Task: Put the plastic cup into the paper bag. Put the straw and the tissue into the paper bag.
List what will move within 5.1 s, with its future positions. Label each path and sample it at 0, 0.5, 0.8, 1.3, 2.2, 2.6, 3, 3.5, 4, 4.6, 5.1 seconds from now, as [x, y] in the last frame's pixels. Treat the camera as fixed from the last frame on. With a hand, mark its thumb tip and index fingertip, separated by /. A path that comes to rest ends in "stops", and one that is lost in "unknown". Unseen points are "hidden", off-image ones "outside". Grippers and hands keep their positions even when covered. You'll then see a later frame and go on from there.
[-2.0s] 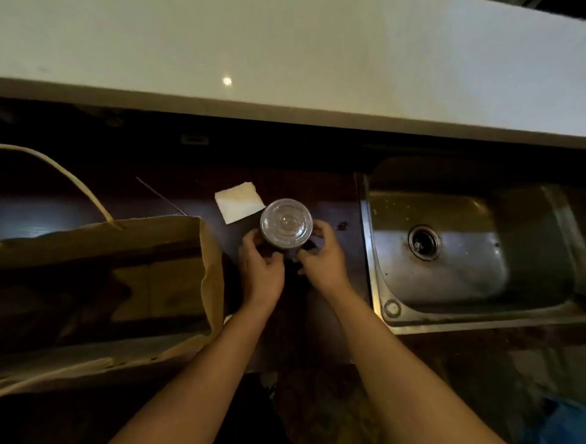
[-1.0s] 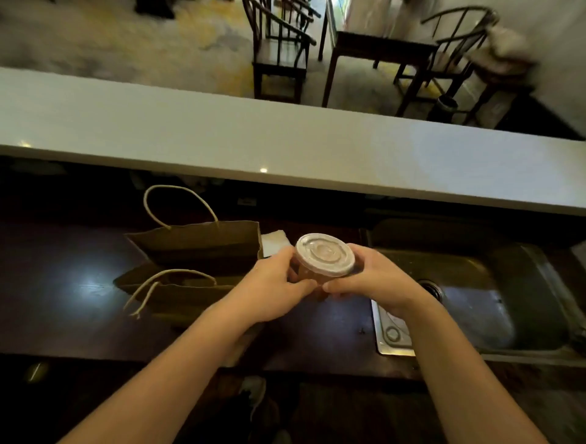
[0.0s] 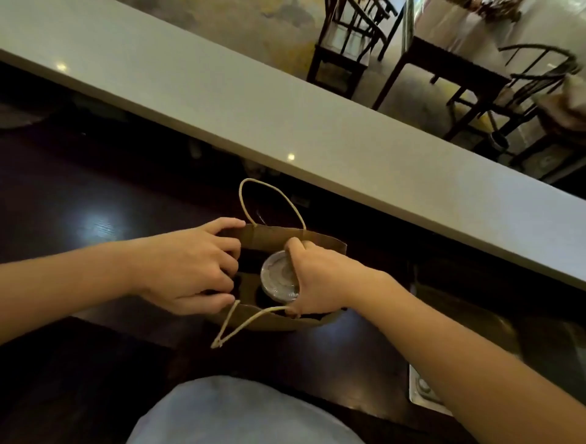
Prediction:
clear lidded plastic cup: [279, 277] [261, 294] [263, 301] [282, 295] stops
brown paper bag with handles: [275, 279] [278, 277] [277, 283] [278, 276] [278, 276] [278, 276] [278, 276] [278, 276] [278, 276] [278, 276] [304, 267]
black wrapped straw: [261, 218] [261, 218] [261, 218] [261, 218] [261, 218] [285, 251] [277, 236] [287, 131] [312, 233] [304, 244] [296, 253]
white folded tissue: [320, 252] [320, 252] [320, 252] [320, 252] [315, 254] [314, 262] [322, 267] [357, 232] [320, 261] [306, 303] [306, 292]
left hand: [238, 295]/[211, 297] [245, 298]/[219, 288] [239, 302]/[217, 288] [262, 184]/[259, 182] [277, 226]/[286, 223] [270, 232]/[273, 231] [254, 225]/[258, 224] [255, 153]/[269, 151] [276, 239]/[284, 247] [263, 265]/[275, 254] [308, 285]/[278, 292]
right hand: [283, 311]/[285, 252] [276, 297]/[265, 261] [280, 308]/[264, 272] [319, 213]/[318, 217] [325, 253]/[316, 235] [325, 259]/[319, 248] [324, 270]/[326, 261] [366, 227]/[356, 217] [331, 261]/[317, 256] [327, 298]/[305, 297] [328, 287]/[311, 292]

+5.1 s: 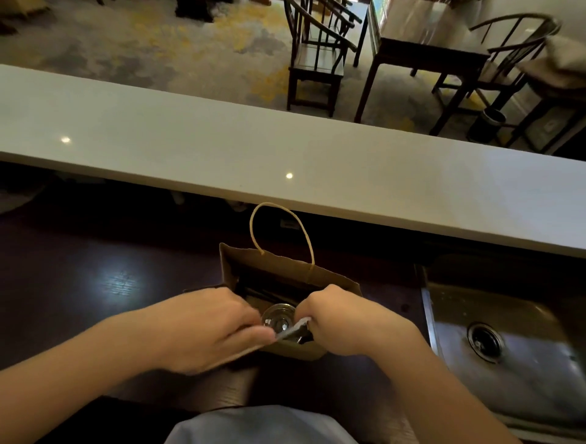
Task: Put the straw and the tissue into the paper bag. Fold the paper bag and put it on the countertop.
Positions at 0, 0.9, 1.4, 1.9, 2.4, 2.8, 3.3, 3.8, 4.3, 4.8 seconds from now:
brown paper bag with handles: [279, 307] [260, 328] [265, 334] [255, 323] [266, 327] [268, 321] [272, 309] [271, 319] [270, 319] [266, 320]
white folded tissue: [293, 330] [231, 320] [232, 321] [234, 331] [234, 331] hidden hidden hidden hidden hidden
left hand: [279, 330]/[256, 339] [240, 362]/[253, 362] [233, 359]/[251, 359] [211, 356]/[211, 281] [230, 359]/[226, 324] [224, 330]/[230, 310] [232, 306]/[232, 286] [219, 321]/[217, 327] [238, 319]/[251, 297] [256, 308]/[262, 304]
right hand: [314, 321]/[298, 328] [238, 306]/[237, 311] [236, 314]/[234, 317] [359, 342]/[358, 306] [299, 394]/[302, 348] [311, 342]/[303, 329] [320, 318]/[317, 305] [346, 330]/[324, 330] [315, 323]/[308, 307] [293, 320]/[281, 313]

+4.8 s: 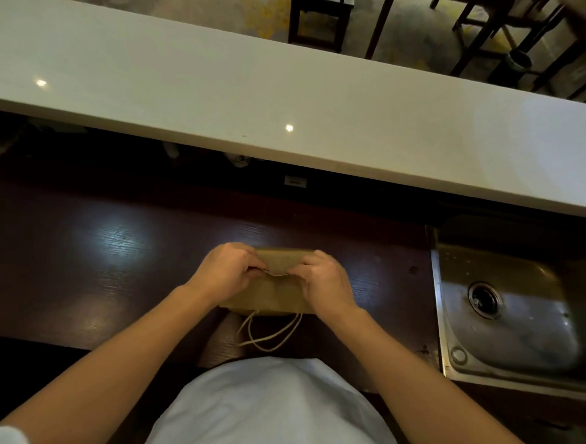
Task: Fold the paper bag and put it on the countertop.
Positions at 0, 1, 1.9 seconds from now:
brown paper bag with handles: [273, 283] [281, 280] [377, 77]
left hand: [262, 272]/[268, 268] [236, 267]/[233, 241] [308, 17]/outside
right hand: [301, 283]/[289, 277] [318, 275]/[326, 254] [466, 40]/[468, 34]

